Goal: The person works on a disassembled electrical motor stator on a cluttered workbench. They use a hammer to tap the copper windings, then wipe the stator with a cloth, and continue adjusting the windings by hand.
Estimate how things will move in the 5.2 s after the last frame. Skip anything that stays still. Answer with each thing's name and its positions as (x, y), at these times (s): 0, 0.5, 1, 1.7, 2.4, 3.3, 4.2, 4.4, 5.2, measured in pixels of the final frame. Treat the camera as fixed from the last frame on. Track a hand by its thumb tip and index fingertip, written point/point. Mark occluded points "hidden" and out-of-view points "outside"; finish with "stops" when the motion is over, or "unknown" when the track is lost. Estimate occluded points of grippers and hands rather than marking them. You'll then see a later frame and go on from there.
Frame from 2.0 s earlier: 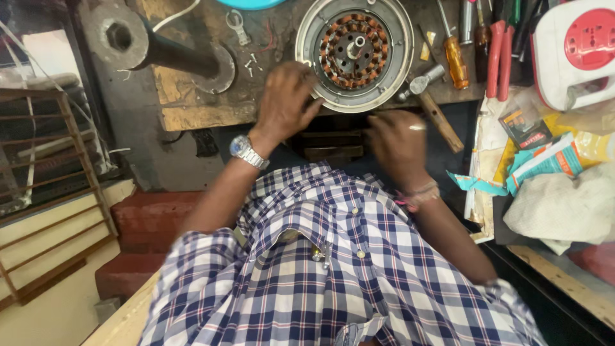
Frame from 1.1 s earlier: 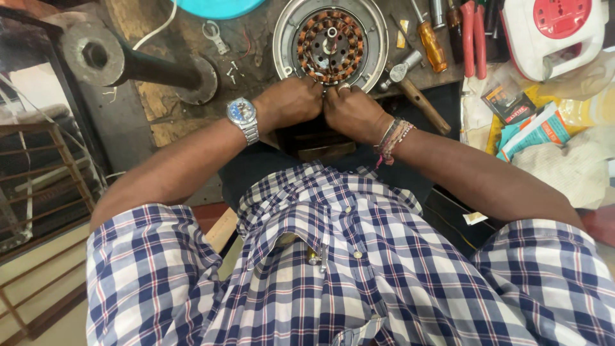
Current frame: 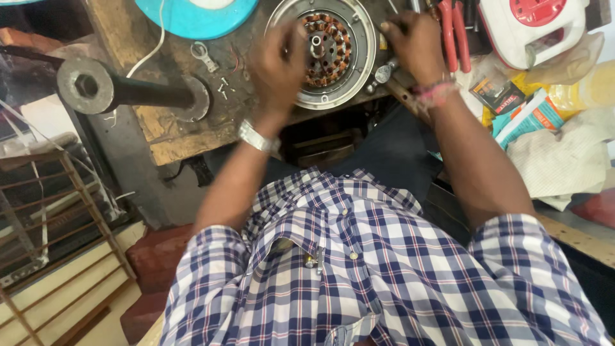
left hand: (302, 36)/(298, 31) (304, 11)/(301, 2) (298, 8)/(296, 3) (291, 10)/outside (282, 29)/(271, 18) (286, 14)/(281, 8) (290, 23)/(281, 14) (287, 22)/(276, 21) (287, 6)/(286, 2)
right hand: (383, 26)/(389, 19) (342, 15)/(340, 1) (324, 11)/(330, 6) (330, 13)/outside (339, 8)/outside (314, 7)/outside (333, 2)/outside (322, 10)/(322, 1) (313, 3)/outside

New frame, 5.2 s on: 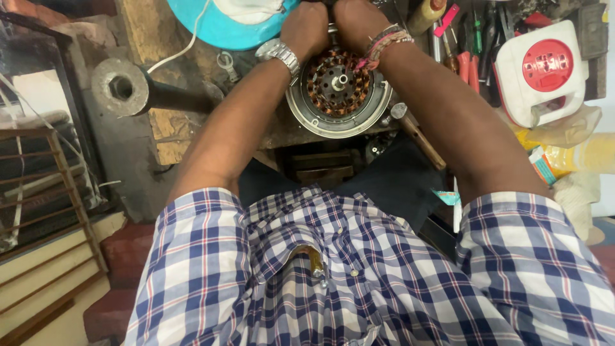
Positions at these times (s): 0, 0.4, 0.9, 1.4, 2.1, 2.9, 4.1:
left hand: (318, 28)/(318, 24) (318, 31)/(318, 26) (327, 35)/(324, 25) (323, 31)/(323, 23) (331, 42)/(331, 27) (332, 37)/(332, 28) (332, 49)/(338, 34)
right hand: (344, 31)/(344, 21) (348, 32)/(347, 26) (363, 42)/(373, 34) (364, 36)/(367, 28) (370, 42)/(380, 34) (375, 49)/(380, 41) (363, 42)/(366, 36)

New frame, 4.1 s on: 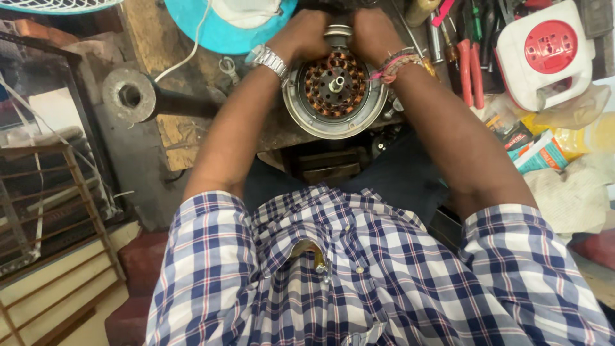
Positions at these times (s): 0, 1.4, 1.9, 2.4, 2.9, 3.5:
left hand: (323, 47)/(329, 32) (318, 30)/(317, 25) (321, 37)/(319, 28) (317, 31)/(319, 26) (311, 40)/(311, 29) (291, 94)/(282, 87)
right hand: (354, 38)/(357, 31) (347, 39)/(347, 28) (345, 42)/(351, 34) (347, 33)/(347, 25) (364, 60)/(370, 45) (367, 79)/(378, 61)

